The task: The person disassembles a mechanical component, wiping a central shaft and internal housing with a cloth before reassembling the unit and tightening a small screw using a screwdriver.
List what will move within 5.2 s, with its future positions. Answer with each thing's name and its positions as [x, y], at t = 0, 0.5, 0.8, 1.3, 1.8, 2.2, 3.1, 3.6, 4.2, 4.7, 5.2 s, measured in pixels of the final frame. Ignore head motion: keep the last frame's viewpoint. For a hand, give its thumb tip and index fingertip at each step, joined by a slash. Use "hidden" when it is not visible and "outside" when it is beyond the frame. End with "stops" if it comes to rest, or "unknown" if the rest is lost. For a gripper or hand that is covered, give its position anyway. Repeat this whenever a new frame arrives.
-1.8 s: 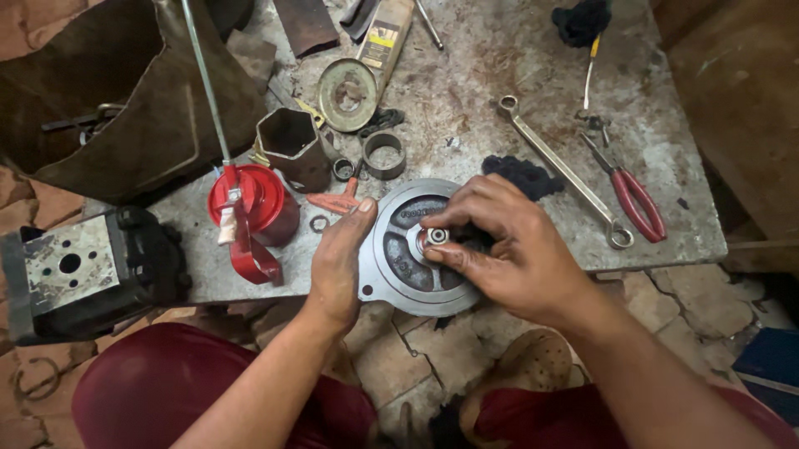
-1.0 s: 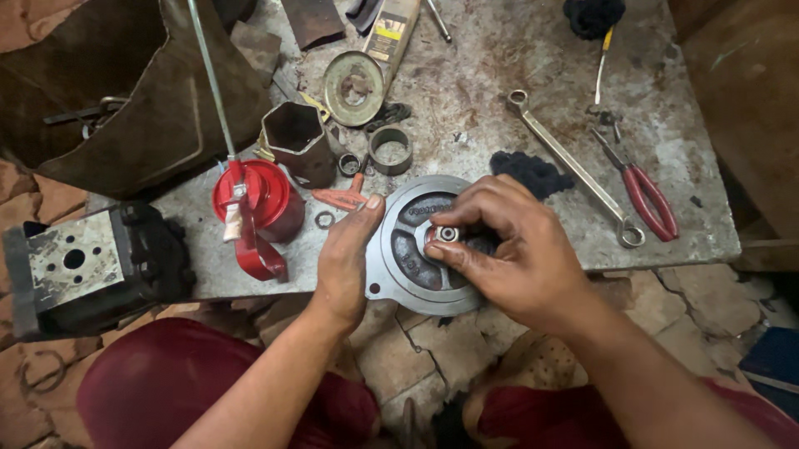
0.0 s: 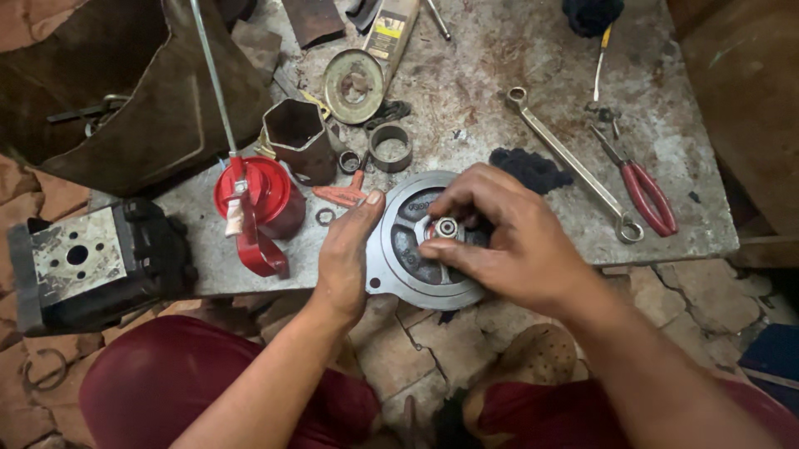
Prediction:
dark blue wiping cloth: [532, 170] [532, 170] [532, 170] [532, 170] [532, 170] [532, 170] [532, 170] [532, 170] [532, 170] [525, 180] [479, 212]
right hand: [423, 256]/[436, 219] [430, 257]/[456, 218] [434, 256]/[437, 229] [433, 256]/[438, 228] [429, 257]/[440, 225] [430, 256]/[441, 223] [422, 247]/[453, 223] [427, 261]/[444, 223] [432, 254]/[430, 229] [541, 166]/[550, 139] [481, 250]/[475, 207]

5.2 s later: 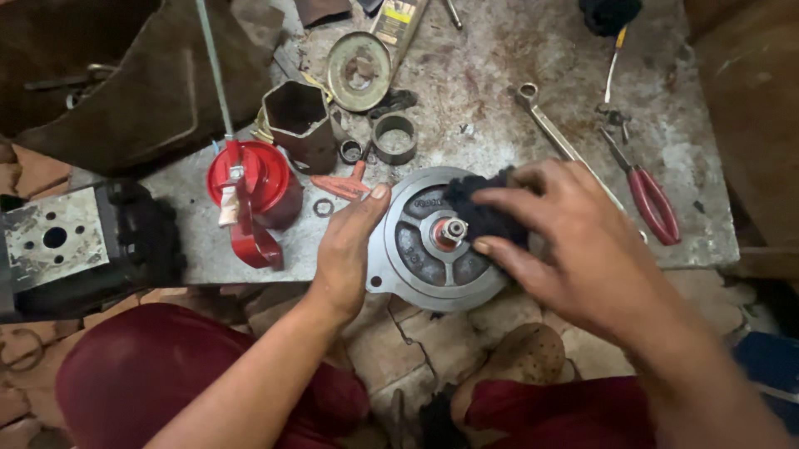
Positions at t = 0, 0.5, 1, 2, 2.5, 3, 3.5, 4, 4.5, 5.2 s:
gear pump with round flange and shaft: [442, 238] [448, 238] [451, 227] [455, 229] [452, 225] [456, 223] [452, 229] [447, 232] [445, 230] [443, 224]
dark blue wiping cloth: [484, 212] [455, 268] [430, 265] [431, 274] [416, 275] [414, 272] [473, 247] [410, 292] [431, 281] [437, 288]
left hand: [376, 191]/[406, 206] [376, 192]/[400, 203] [379, 186]/[408, 195] [384, 187]/[405, 188] [376, 181]/[406, 183] [380, 186]/[399, 184] [375, 188]/[401, 193] [372, 191]/[399, 194] [365, 184]/[394, 195] [364, 179]/[383, 180]
right hand: [486, 253]/[481, 207] [459, 288]/[474, 278] [431, 305]/[445, 285] [448, 277]/[463, 255] [428, 319]/[436, 294] [451, 310]/[433, 270] [479, 306]/[468, 282] [458, 282]/[445, 275] [469, 338]/[450, 323] [427, 349]/[415, 305]

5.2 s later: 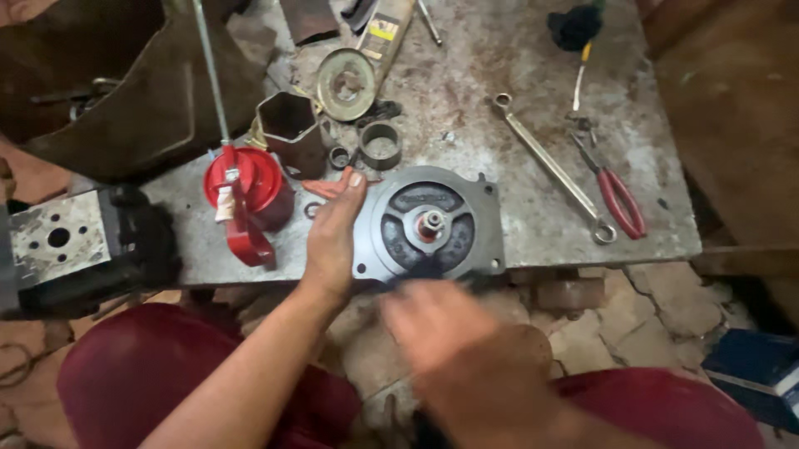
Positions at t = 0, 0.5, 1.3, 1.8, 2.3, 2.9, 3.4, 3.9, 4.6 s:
gear pump with round flange and shaft: [428, 228] [431, 230] [416, 232] [417, 240] [426, 235] [458, 223] [457, 217] [442, 227] [440, 209]
dark blue wiping cloth: [418, 277] [489, 262] [462, 157] [385, 279] [498, 242] [531, 220] [484, 302] [494, 293] [511, 195]
left hand: [354, 187]/[372, 189] [351, 182]/[382, 187] [271, 194]/[355, 175] [244, 190]/[356, 155] [368, 200]/[374, 182] [377, 162]/[411, 166] [400, 157]/[431, 174] [393, 146]/[413, 148] [390, 219]/[380, 215]
right hand: [411, 334]/[399, 294] [524, 290]/[501, 272] [455, 155]/[469, 139] [358, 355]/[371, 339] [495, 201]/[511, 204] [512, 206]/[513, 191] [457, 280]/[493, 262] [484, 287]/[494, 267] [480, 228]/[485, 177]

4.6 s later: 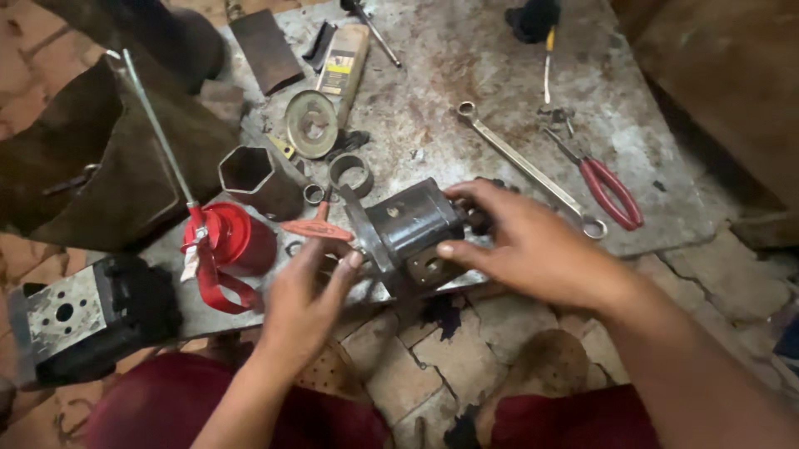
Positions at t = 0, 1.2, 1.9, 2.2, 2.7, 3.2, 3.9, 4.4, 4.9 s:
gear pump with round flange and shaft: [402, 231] [399, 251] [400, 265] [412, 263] [415, 262] [408, 262] [410, 263] [414, 254] [404, 271]
dark blue wiping cloth: [489, 200] [512, 207] stops
left hand: [352, 250]/[346, 245] [332, 235]/[332, 258] [325, 282]/[310, 266] [334, 276]/[320, 271] [342, 286]/[333, 258] [324, 295]/[320, 269] [303, 293]/[323, 261] [338, 280]/[335, 243] [330, 277]/[328, 264]
right hand: [442, 245]/[448, 190] [417, 261]/[456, 244] [438, 231]/[457, 229] [435, 220]/[443, 219] [431, 218]/[438, 215] [425, 320]/[419, 205] [423, 308]/[414, 202] [418, 309]/[415, 202] [527, 171]/[541, 151]

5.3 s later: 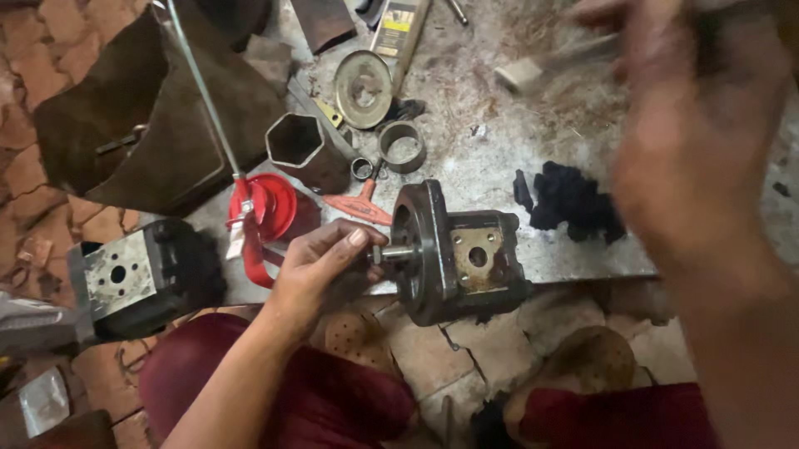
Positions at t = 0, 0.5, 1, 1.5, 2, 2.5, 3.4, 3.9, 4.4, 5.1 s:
gear pump with round flange and shaft: [458, 256] [437, 285] [454, 256] [425, 260] [445, 286] [491, 226] [461, 267] [469, 253] [463, 236] [463, 235]
double-ended ring wrench: [605, 47] [459, 213] [432, 150] [410, 147] [327, 78] [278, 111] [317, 370] [402, 243] [345, 319] [337, 331]
left hand: [355, 237]/[376, 243] [337, 231]/[374, 230] [364, 251]/[372, 220] [372, 266]/[372, 236] [372, 268]/[359, 243] [360, 271]/[366, 250] [382, 248]/[393, 213] [429, 262]/[401, 174] [440, 310]/[391, 183] [435, 311]/[376, 173]
right hand: [610, 52]/[587, 88] [378, 258]/[362, 229] [453, 130]/[445, 102] [422, 147]/[398, 87] [328, 107]/[329, 42] [311, 171]/[310, 121] [373, 373]/[379, 337] [371, 341]/[361, 280] [363, 385]/[351, 354] [349, 403]/[343, 383]

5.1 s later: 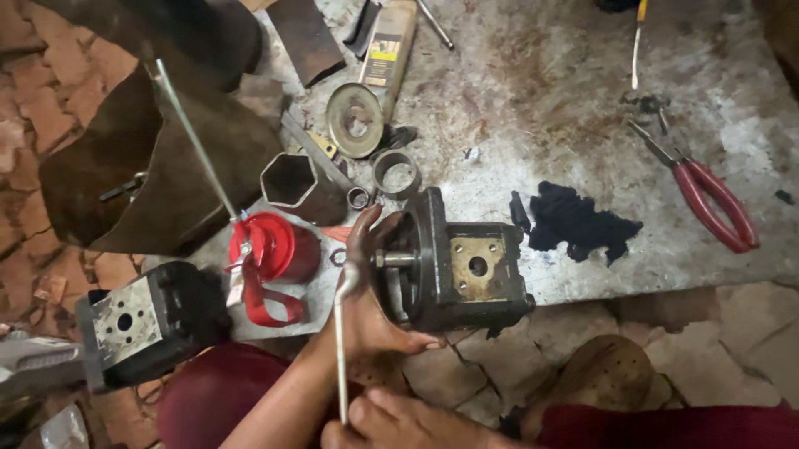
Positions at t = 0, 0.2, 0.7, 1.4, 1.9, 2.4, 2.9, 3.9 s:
gear pump with round flange and shaft: [461, 267] [467, 265] [460, 273] [451, 285] [492, 234] [471, 258] [454, 266] [447, 289]
double-ended ring wrench: [341, 368] [339, 355] [309, 157] [342, 102] [257, 176] [324, 402] [337, 402] [347, 415]
left hand: [437, 346]/[370, 207] [421, 303]/[376, 203] [434, 331]/[388, 214] [442, 344]/[391, 214] [419, 317]/[423, 240] [418, 294]/[400, 212] [428, 341]/[374, 216] [377, 343]/[358, 262]
right hand: [355, 445]/[347, 425] [320, 445]/[336, 411] [273, 199]/[301, 211] [303, 91]/[303, 52] [282, 215]/[277, 171] [333, 408]/[307, 352] outside/[300, 432] [265, 345]/[276, 319]

